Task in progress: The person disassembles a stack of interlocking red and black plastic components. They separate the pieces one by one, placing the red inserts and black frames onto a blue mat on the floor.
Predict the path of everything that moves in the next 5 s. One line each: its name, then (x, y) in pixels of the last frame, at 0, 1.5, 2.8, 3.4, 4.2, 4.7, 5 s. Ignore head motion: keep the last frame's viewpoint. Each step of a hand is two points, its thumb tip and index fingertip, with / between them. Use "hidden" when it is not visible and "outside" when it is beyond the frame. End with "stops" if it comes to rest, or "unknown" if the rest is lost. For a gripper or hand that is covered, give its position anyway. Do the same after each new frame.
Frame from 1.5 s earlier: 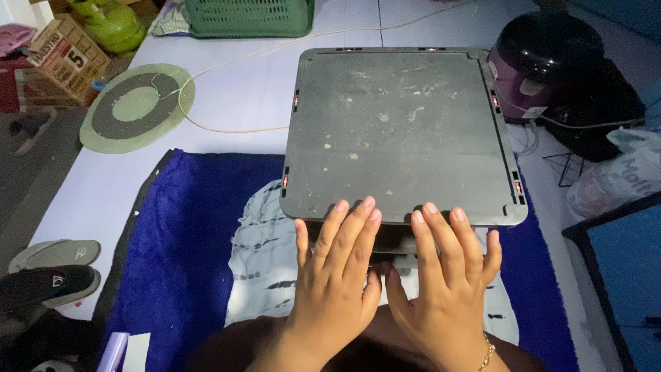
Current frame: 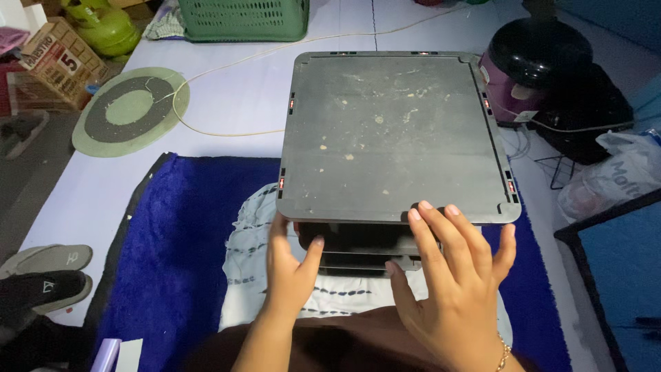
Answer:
red and black plastic rack: (367, 243) (403, 239) (360, 202) (299, 219) (350, 240) stops
black square plastic shelf: (395, 134) (421, 141) (428, 136) (427, 205) (470, 250) (470, 240) (465, 240)
red X-shaped plastic insert: hidden hidden (314, 207) (366, 216) (433, 250) stops
left hand: (319, 241)/(290, 204) (302, 224)/(326, 180) (341, 210)/(322, 188) (378, 255)/(400, 244) (338, 232)/(330, 212) (244, 248)/(218, 247) (317, 239)/(299, 221)
right hand: (392, 264)/(414, 212) (324, 232)/(325, 209) (339, 242)/(347, 222) (432, 293)/(448, 278) (483, 269)/(483, 264) (478, 250)/(484, 241) (478, 238)/(485, 230)

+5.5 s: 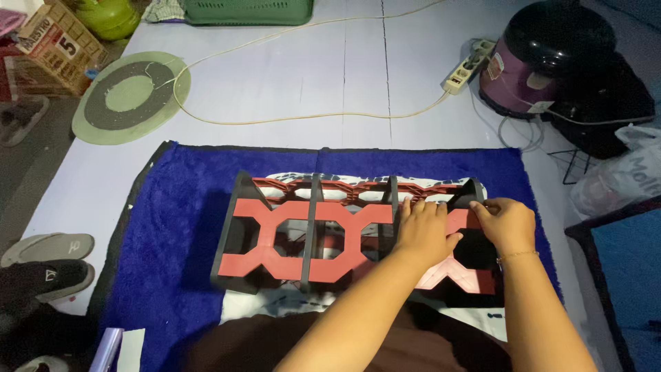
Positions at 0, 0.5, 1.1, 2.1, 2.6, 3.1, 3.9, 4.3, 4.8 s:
red and black plastic rack: (353, 238) (351, 235) (349, 237) (346, 237) (350, 239) (351, 242) (353, 224) (352, 216) (352, 229)
black square plastic shelf: (478, 240) (474, 241) (482, 237) (481, 241) (481, 244) (480, 247) (477, 227) (475, 221) (475, 227)
red X-shaped plastic insert: (446, 248) (445, 250) (440, 237) (439, 244) (442, 249) (444, 252) (440, 180) (413, 181) hidden
left hand: (459, 238)/(442, 206) (457, 238)/(439, 224) (471, 280)/(472, 240) (443, 290)/(452, 256) (240, 213)/(210, 202) (233, 216)/(226, 214) (196, 259)/(213, 233) (193, 259)/(222, 242) (206, 247)/(227, 250)
right hand: (474, 204)/(489, 206) (480, 200)/(489, 204) (492, 251)/(500, 236) (501, 305)/(514, 259) (488, 201)/(490, 200) (476, 197)/(489, 199) (501, 236)/(517, 225) (489, 258)/(508, 251) (483, 290)/(495, 280)

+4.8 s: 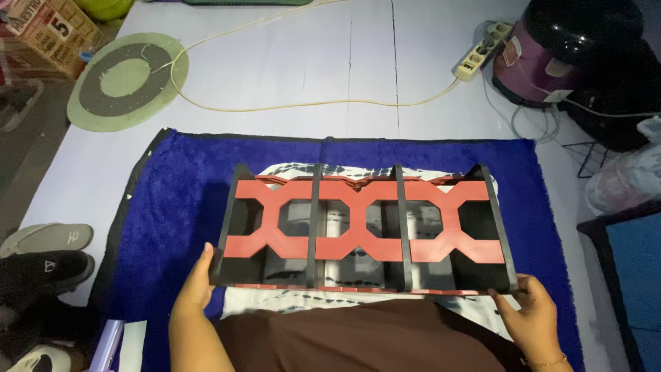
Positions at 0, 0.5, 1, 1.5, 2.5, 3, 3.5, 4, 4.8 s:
black square plastic shelf: (485, 227) (482, 232) (487, 232) (490, 233) (490, 233) (488, 239) (482, 239) (482, 240) (491, 243)
left hand: (207, 247)/(228, 249) (332, 230)/(316, 199) (484, 294)/(488, 254) (496, 283)/(494, 253) (496, 287)/(498, 245) (465, 226)/(451, 197) (461, 228)/(449, 205) (461, 230)/(453, 204) (443, 219)/(435, 181)
right hand: (493, 293)/(506, 282) (490, 277)/(512, 232) (496, 280)/(508, 239) (501, 287)/(507, 246) (510, 288)/(511, 250) (488, 227)/(498, 195) (493, 221)/(484, 192) (495, 221)/(484, 193) (499, 224)/(496, 192)

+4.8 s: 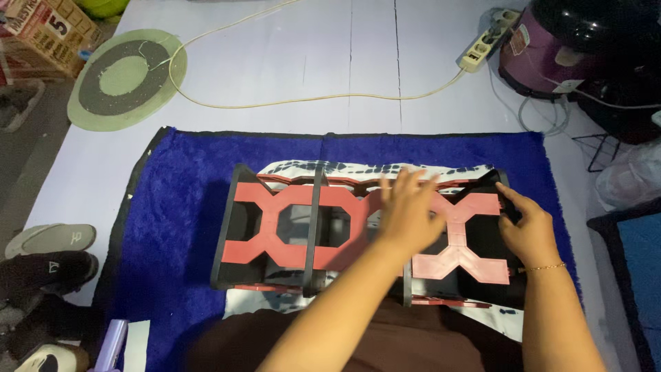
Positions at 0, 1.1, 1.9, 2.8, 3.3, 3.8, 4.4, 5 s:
red and black plastic rack: (357, 232) (371, 212) (353, 224) (352, 227) (350, 227) (349, 228) (348, 232) (348, 234)
black square plastic shelf: (496, 236) (517, 218) (487, 228) (490, 218) (490, 219) (491, 224) (488, 238) (482, 236)
red X-shaped plastic insert: hidden (467, 250) (446, 202) (446, 204) (445, 204) (443, 207) (444, 217) (443, 220)
left hand: (445, 212)/(436, 173) (221, 181)/(217, 192) (226, 237)/(209, 236) (500, 260)/(489, 229) (499, 259)/(494, 230) (500, 254)/(497, 218) (469, 202)/(459, 168) (465, 202)/(459, 174)
right hand: (504, 216)/(502, 183) (537, 224)/(547, 206) (495, 271)/(513, 255) (499, 264)/(509, 224) (502, 268)/(505, 226) (504, 271)/(507, 227) (486, 211)/(500, 175) (489, 202)/(482, 170)

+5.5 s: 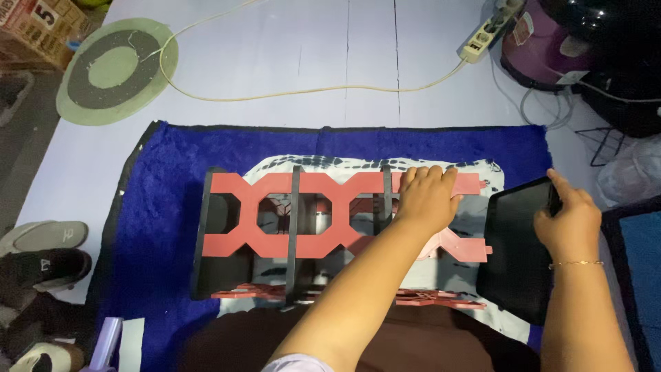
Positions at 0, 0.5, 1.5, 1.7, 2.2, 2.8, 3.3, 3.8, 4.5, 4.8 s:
red and black plastic rack: (339, 230) (336, 230) (291, 221) (281, 217) (263, 222) (273, 222) (304, 227) (325, 230) stops
black square plastic shelf: (519, 248) (509, 234) (471, 204) (497, 212) (479, 216) (456, 232) (462, 231) (454, 227) stops
red X-shaped plastic insert: (438, 217) (438, 209) (372, 183) (353, 181) (324, 178) (342, 181) (412, 203) (432, 209) (438, 208) (439, 206)
left hand: (460, 198)/(454, 168) (418, 249)/(412, 190) (314, 258)/(313, 201) (299, 256)/(297, 199) (270, 260)/(271, 201) (289, 259)/(287, 201) (359, 263)/(356, 212) (390, 262)/(383, 214) (402, 281)/(379, 208) (400, 275)/(378, 205)
right hand: (544, 210)/(551, 175) (504, 222)/(537, 199) (450, 193)/(474, 181) (501, 195)/(513, 186) (456, 214)/(466, 202) (491, 239)/(507, 241) (514, 251)/(513, 260) (503, 242)/(511, 246) (403, 262)/(396, 231) (400, 261)/(396, 233)

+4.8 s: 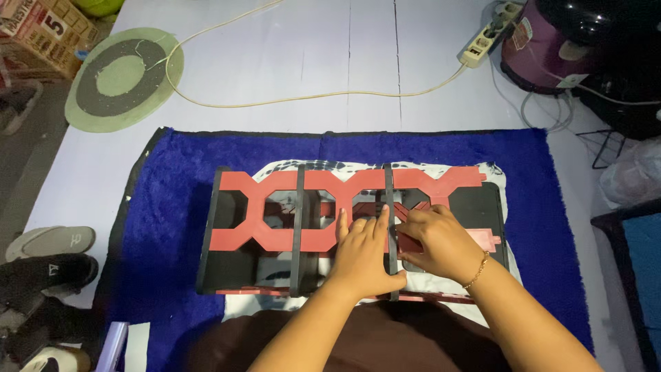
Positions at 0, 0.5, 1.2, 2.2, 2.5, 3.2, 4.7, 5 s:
red and black plastic rack: (334, 230) (334, 230) (329, 233) (310, 233) (302, 233) (301, 233) (300, 219) (300, 225)
red X-shaped plastic insert: (440, 207) (442, 205) (441, 216) (449, 214) (480, 225) (471, 246) (505, 229) (473, 230)
left hand: (402, 275)/(380, 206) (413, 278)/(383, 207) (401, 220)/(384, 164) (404, 220)/(386, 165) (401, 219)/(382, 165) (398, 221)/(380, 165) (332, 280)/(333, 270) (346, 254)/(336, 239)
right hand: (403, 261)/(398, 234) (413, 232)/(410, 208) (403, 195)/(397, 170) (411, 198)/(403, 171) (444, 198)/(446, 173) (487, 222)/(502, 226) (513, 249)/(529, 249) (484, 249)/(500, 241)

